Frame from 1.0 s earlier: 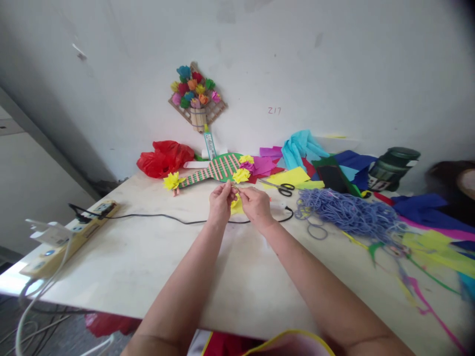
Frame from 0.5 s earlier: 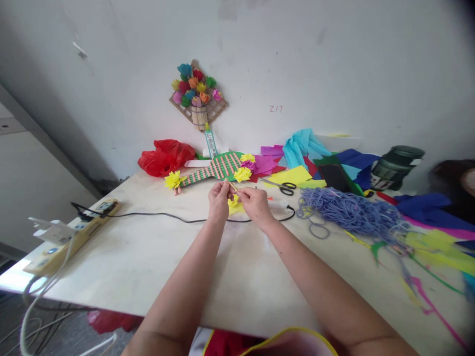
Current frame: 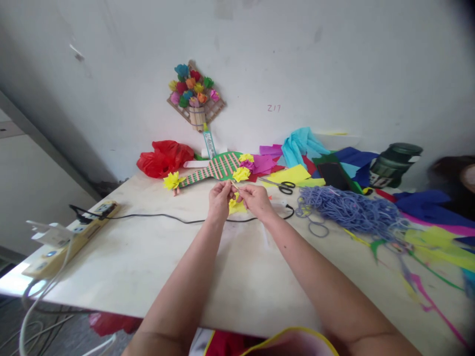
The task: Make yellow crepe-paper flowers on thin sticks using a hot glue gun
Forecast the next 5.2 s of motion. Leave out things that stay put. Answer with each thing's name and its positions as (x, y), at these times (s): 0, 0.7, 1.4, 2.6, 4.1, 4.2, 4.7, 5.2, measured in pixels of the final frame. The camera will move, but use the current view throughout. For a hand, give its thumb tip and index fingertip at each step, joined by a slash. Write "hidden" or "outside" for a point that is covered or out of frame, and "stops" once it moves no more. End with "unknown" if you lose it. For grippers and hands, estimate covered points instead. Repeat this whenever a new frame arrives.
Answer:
thin wooden stick: (237, 188) (237, 188) (240, 188) (269, 208) (246, 191) (246, 191) (247, 190) (256, 185)
left hand: (233, 180)/(231, 187) (233, 181)/(231, 185) (237, 183)/(235, 183) (230, 180)/(228, 189) (228, 199)/(225, 198) (228, 199)/(226, 198) (232, 200)/(229, 195) (235, 196)/(231, 188)
right hand: (238, 191)/(235, 194) (239, 191)/(235, 196) (244, 191)/(239, 193) (244, 191)/(242, 197) (245, 191)/(244, 193) (245, 191)/(244, 193) (248, 190)/(245, 192) (248, 188)/(248, 186)

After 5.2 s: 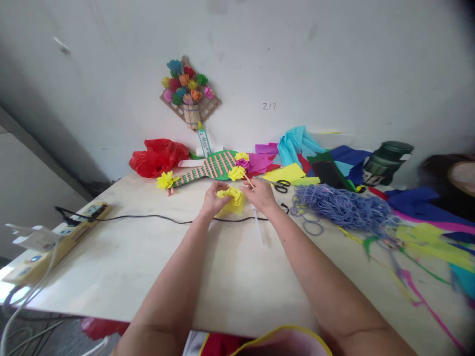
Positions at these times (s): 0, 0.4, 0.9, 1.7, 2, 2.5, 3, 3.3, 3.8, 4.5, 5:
thin wooden stick: (251, 184) (249, 190) (260, 208) (255, 184) (269, 183) (281, 186) (273, 189) (274, 190) (272, 192) stops
left hand: (229, 196)/(225, 188) (239, 198)/(234, 183) (235, 192)/(234, 186) (231, 192)/(229, 187) (231, 193)/(230, 185) (233, 194)/(232, 183) (228, 193)/(229, 180) (229, 194)/(230, 181) (232, 194)/(234, 181) (233, 195)/(237, 184) (232, 195)/(235, 187)
right hand: (243, 187)/(243, 186) (243, 198)/(238, 191) (242, 192)/(242, 188) (247, 181)/(248, 190) (268, 183)/(267, 184) (275, 188)/(274, 190) (252, 186)/(248, 184) (252, 188)/(246, 184) (252, 190)/(243, 183) (250, 191)/(235, 183) (252, 190)/(236, 184)

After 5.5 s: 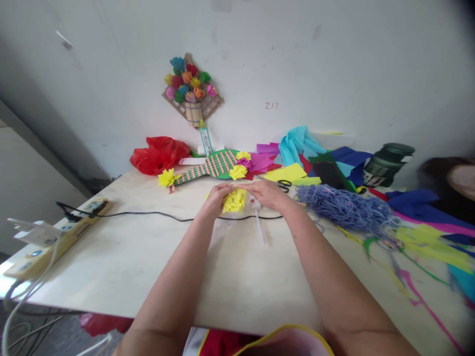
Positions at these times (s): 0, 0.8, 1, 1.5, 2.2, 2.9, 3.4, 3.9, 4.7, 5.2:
yellow crepe-paper petal strip: (235, 201) (237, 203) (237, 204) (240, 205) (243, 205) (243, 203) (243, 203) (242, 202) stops
left hand: (237, 189)/(235, 189) (240, 191)/(237, 191) (241, 192)/(238, 192) (241, 193)/(236, 195) (245, 191)/(236, 197) (243, 192)/(239, 193) (242, 189)/(239, 192) (242, 190)/(235, 196) (242, 193)/(239, 195) (242, 199)/(242, 186)
right hand: (250, 191)/(235, 186) (243, 188)/(240, 190) (243, 189)/(242, 193) (244, 190)/(242, 192) (245, 192)/(243, 193) (248, 193)/(242, 191) stops

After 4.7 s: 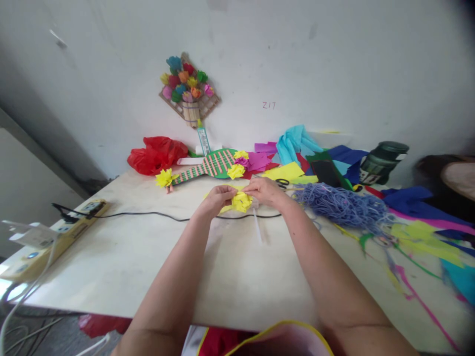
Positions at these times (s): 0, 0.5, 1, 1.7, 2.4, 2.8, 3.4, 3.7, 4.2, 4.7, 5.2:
yellow crepe-paper petal strip: (241, 201) (240, 197) (240, 195) (239, 195) (238, 194) (237, 194) (238, 194) (237, 193) (236, 191) (232, 190) (229, 187)
thin wooden stick: (270, 190) (270, 187) (270, 184) (269, 184) (267, 184) (268, 183) (270, 183) (272, 183) (295, 187) (300, 199) (315, 207)
white hot glue gun: (255, 203) (255, 203) (255, 203) (255, 203) (255, 203) (255, 203) (255, 203) (255, 203) (255, 203) (255, 203) (253, 193)
left hand: (239, 192)/(237, 194) (240, 198)/(240, 185) (240, 195)/(238, 186) (240, 195)/(237, 186) (238, 194)/(236, 185) (238, 194)/(235, 185) (239, 194)/(236, 185) (238, 193)/(235, 185) (237, 192)/(233, 183) (234, 191)/(230, 182) (230, 188)/(228, 181)
right hand: (246, 192)/(240, 191) (247, 188)/(239, 189) (247, 184)/(241, 183) (246, 185)/(241, 185) (246, 185)/(242, 186) (245, 185)/(240, 183) (248, 186)/(241, 183) (246, 186)/(242, 183) (269, 181)/(269, 183) (271, 197)/(263, 189) (261, 198)/(262, 193)

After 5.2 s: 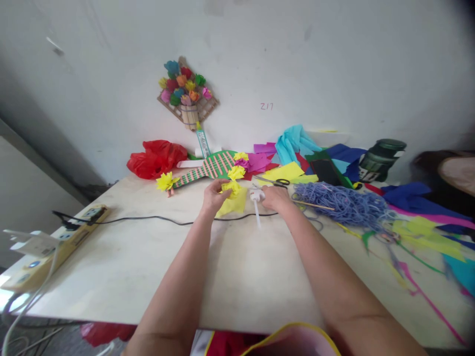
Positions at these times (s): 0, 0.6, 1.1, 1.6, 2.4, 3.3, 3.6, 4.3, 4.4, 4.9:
white hot glue gun: (258, 195) (266, 175) (256, 180) (255, 182) (251, 183) (252, 183) (258, 179) (253, 193) (250, 197) (249, 201)
left hand: (232, 190)/(229, 183) (233, 192)/(230, 183) (232, 193)/(231, 183) (232, 194)/(231, 184) (235, 192)/(231, 183) (234, 192)/(229, 183) (233, 191)/(228, 183) (225, 184)/(218, 177) stops
right hand: (262, 199)/(263, 193) (258, 189)/(262, 189) (252, 193)/(254, 192) (251, 194)/(251, 192) (248, 193)/(245, 186) (250, 192)/(248, 188) (252, 189)/(250, 184) (254, 199)/(253, 193) (253, 203)/(251, 195) (253, 208)/(250, 199)

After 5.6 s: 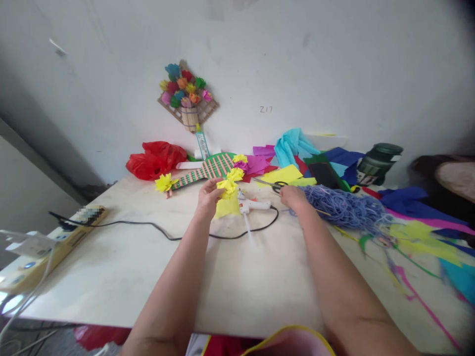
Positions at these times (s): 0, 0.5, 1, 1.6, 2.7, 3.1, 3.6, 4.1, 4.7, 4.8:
yellow crepe-paper petal strip: (227, 187) (223, 184) (227, 202) stops
thin wooden stick: (309, 207) (258, 190) (261, 184) (270, 183) (275, 187) (274, 188) hidden hidden hidden (270, 191)
left hand: (225, 189)/(222, 180) (222, 188)/(218, 179) (227, 197)/(230, 188) (228, 203)/(235, 193) stops
right hand: (283, 197)/(280, 197) (251, 181)/(250, 187) (253, 183)/(252, 185) (253, 187)/(258, 191) (247, 193)/(251, 196) (246, 195)/(249, 197) (241, 196)/(245, 197) (240, 198)/(245, 202) stops

